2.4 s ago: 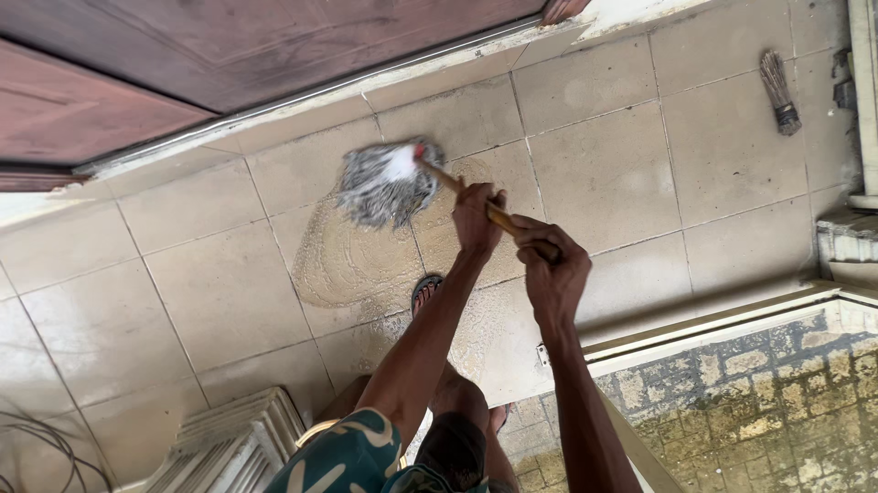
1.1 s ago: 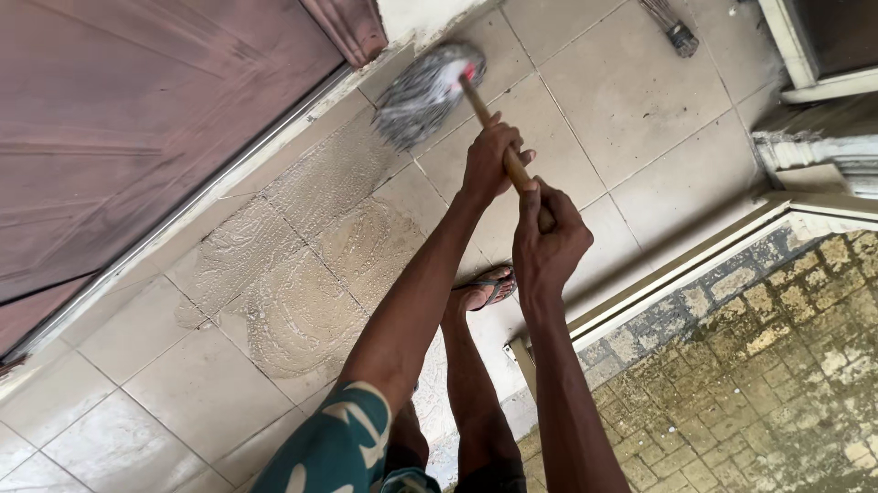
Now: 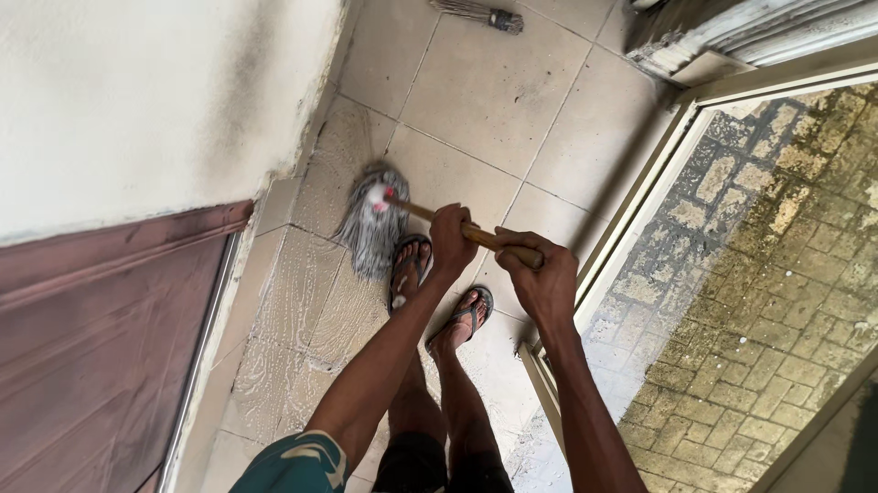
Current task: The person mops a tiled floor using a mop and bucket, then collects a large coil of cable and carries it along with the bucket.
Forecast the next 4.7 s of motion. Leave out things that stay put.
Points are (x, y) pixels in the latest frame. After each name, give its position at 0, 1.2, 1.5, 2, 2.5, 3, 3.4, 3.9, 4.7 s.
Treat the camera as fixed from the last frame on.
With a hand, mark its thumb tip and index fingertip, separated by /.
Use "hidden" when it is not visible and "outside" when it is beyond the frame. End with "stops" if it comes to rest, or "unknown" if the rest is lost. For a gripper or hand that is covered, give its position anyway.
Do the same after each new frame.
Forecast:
string mop with wooden handle: (416, 210) outside (474, 30) (398, 97) outside (439, 114) (573, 79) (602, 91) (655, 163)
left hand: (476, 222)/(467, 221) (536, 83)/(537, 75) (498, 121)/(495, 118) (433, 124)/(419, 135) (508, 13)/(477, 6) (476, 158)/(457, 158) (596, 130)/(575, 139) (614, 158)/(576, 159) (646, 209)/(639, 207)
right hand: (505, 256)/(500, 240) (543, 100)/(556, 84) (533, 153)/(530, 134) (468, 73)/(461, 69) (488, 30)/(486, 16) (517, 149)/(503, 137) (655, 168)/(641, 150) (623, 206)/(615, 190) (711, 239)/(660, 251)

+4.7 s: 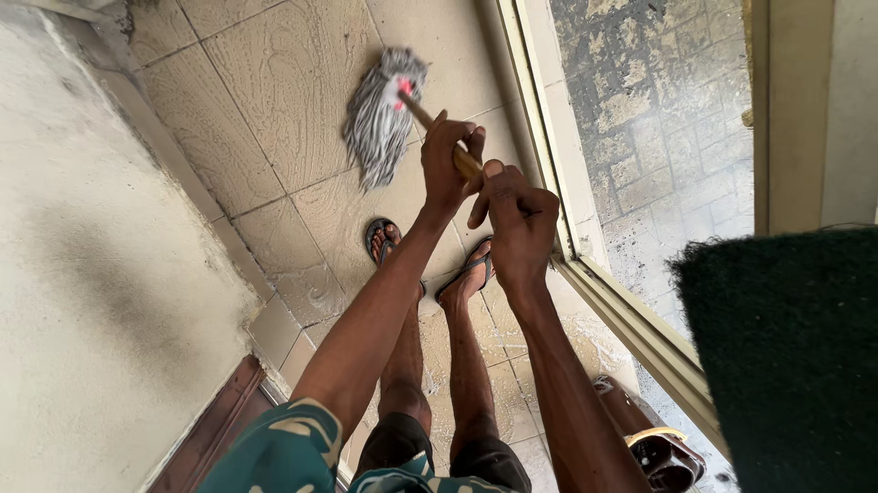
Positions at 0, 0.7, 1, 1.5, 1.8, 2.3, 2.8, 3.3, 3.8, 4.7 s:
string mop with wooden handle: (420, 114) (523, 220) (497, 134) (517, 184) (519, 233) (423, 96) (329, 315) (469, 293) (389, 341) (483, 407)
left hand: (483, 128)/(474, 134) (565, 272)/(553, 274) (534, 172)/(519, 179) (547, 229)/(544, 236) (541, 274)/(529, 271) (485, 148)/(470, 142) (398, 296)/(385, 298) (534, 302)/(527, 305) (447, 356)/(444, 359) (515, 409)/(508, 411)
right hand: (493, 174)/(474, 211) (512, 231)/(515, 236) (504, 211)/(507, 240) (531, 280)/(530, 311) (510, 264)/(512, 296) (482, 171)/(460, 199) (387, 329)/(386, 335) (552, 385)/(538, 390) (483, 427)/(476, 414) outside

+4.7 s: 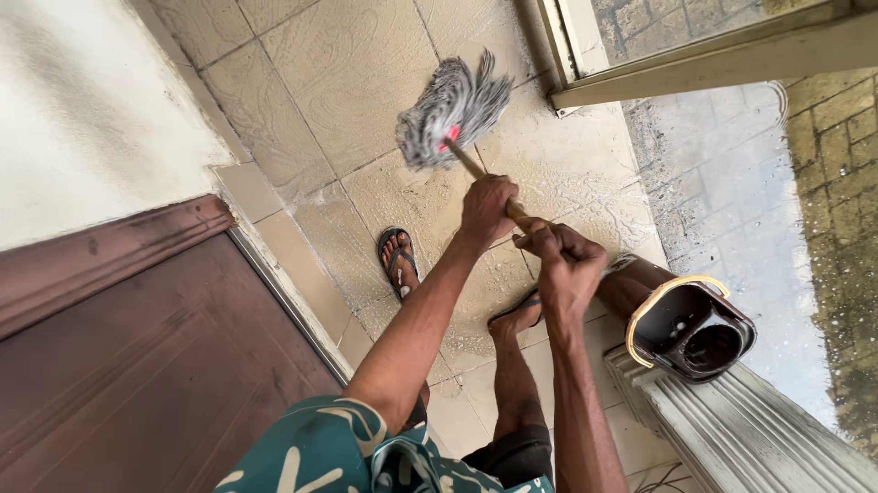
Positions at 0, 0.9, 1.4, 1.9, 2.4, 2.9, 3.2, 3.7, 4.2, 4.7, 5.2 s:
string mop with wooden handle: (469, 164) (727, 258) (753, 205) (827, 106) outside (761, 6) (796, 125) (768, 274) (701, 298) (572, 306) (420, 417)
left hand: (515, 206)/(506, 207) (734, 290)/(723, 289) (702, 238)/(698, 241) (801, 148)/(780, 147) (701, 78)/(707, 65) (739, 101)/(732, 73) (782, 198)/(772, 185) (749, 325)/(740, 304) (701, 317)/(693, 314) (607, 338)/(600, 323) (452, 392)/(447, 398)
right hand: (539, 229)/(531, 234) (845, 352)/(829, 347) (831, 323)/(809, 321) outside (812, 131)/(798, 104) outside/(862, 135) outside outside (804, 389)/(774, 408) (692, 423)/(680, 412) (466, 431)/(466, 418)

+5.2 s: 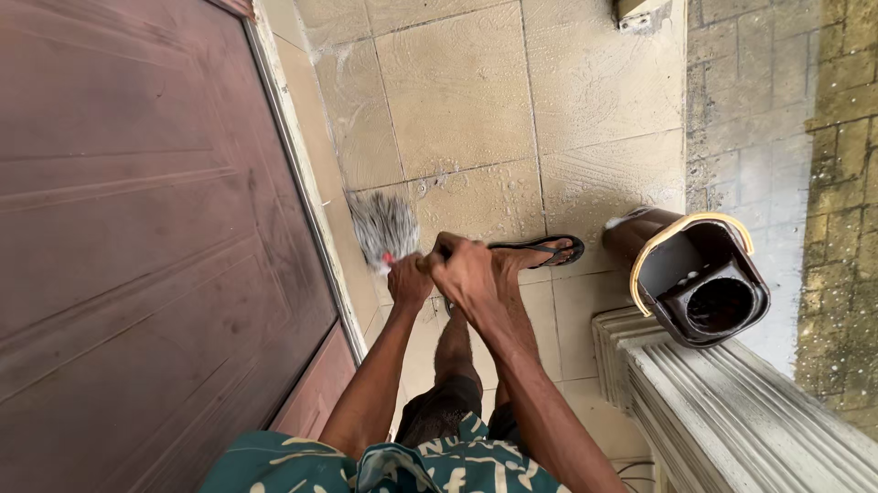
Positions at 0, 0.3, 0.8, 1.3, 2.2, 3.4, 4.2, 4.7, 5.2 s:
string mop with wooden handle: (391, 260) (385, 313) (405, 168) (434, 335) (655, 387) (619, 489) outside (864, 415) (777, 363)
left hand: (430, 260)/(422, 268) (422, 296)/(413, 308) (457, 184)/(446, 189) (467, 327)/(457, 328) (669, 399)/(663, 394) (667, 487)/(656, 477) outside/(871, 460) (826, 372)/(810, 359) (737, 328)/(752, 324)
right hand: (441, 261)/(443, 256) (394, 296)/(408, 294) (428, 245)/(438, 253) (483, 372)/(488, 368) (701, 479)/(696, 479) outside outside outside (807, 407)/(819, 403)

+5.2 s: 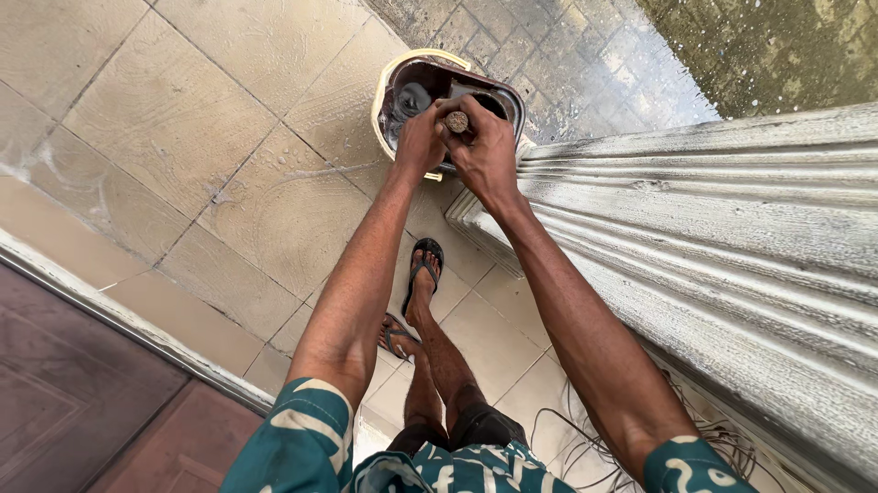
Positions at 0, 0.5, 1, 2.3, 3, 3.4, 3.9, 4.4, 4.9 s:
string mop with wooden handle: (450, 119) (467, 86) (551, 49) (538, 132) (508, 162) (313, 349) (249, 351) (292, 339) (325, 370)
left hand: (444, 122)/(453, 109) (460, 104)/(450, 88) (502, 84)/(483, 87) (535, 139)/(524, 128) (520, 147)/(504, 126) (409, 223)/(384, 216) (315, 288)/(298, 257) (325, 315)/(314, 310) (354, 361)/(350, 364)
right hand: (435, 128)/(439, 117) (449, 86)/(459, 72) (591, 144)/(651, 145) (523, 122)/(593, 130) (468, 256)/(537, 188) unknown

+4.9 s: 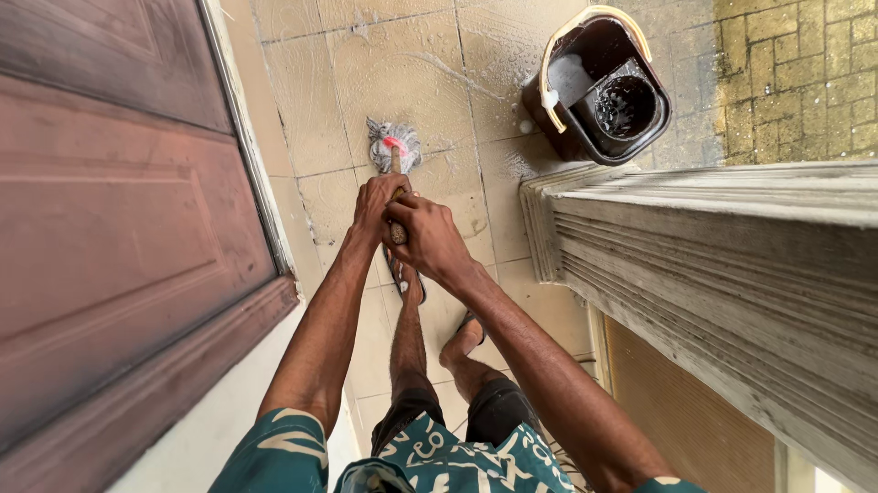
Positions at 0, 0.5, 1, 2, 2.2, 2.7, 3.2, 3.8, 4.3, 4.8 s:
string mop with wooden handle: (395, 166) (363, 309) (357, 304) (358, 416) (374, 353) (404, 325) (408, 391) (525, 280) (540, 342) (517, 316)
left hand: (409, 193)/(401, 195) (390, 314)/(386, 317) (393, 288)/(385, 294) (386, 365)/(382, 375) (418, 315)/(414, 326) (447, 321)/(431, 332) (437, 365)/(431, 367) (555, 292)/(542, 281) (562, 350)/(552, 345) (544, 320)/(531, 324)
right hand: (391, 232)/(388, 218) (391, 358)/(380, 347) (400, 315)/(391, 314) (377, 384)/(376, 381) (415, 341)/(415, 336) (435, 378)/(435, 372) (449, 412)/(439, 402) (565, 351)/(561, 345) (579, 374)/(577, 369) (572, 378)/(565, 366)

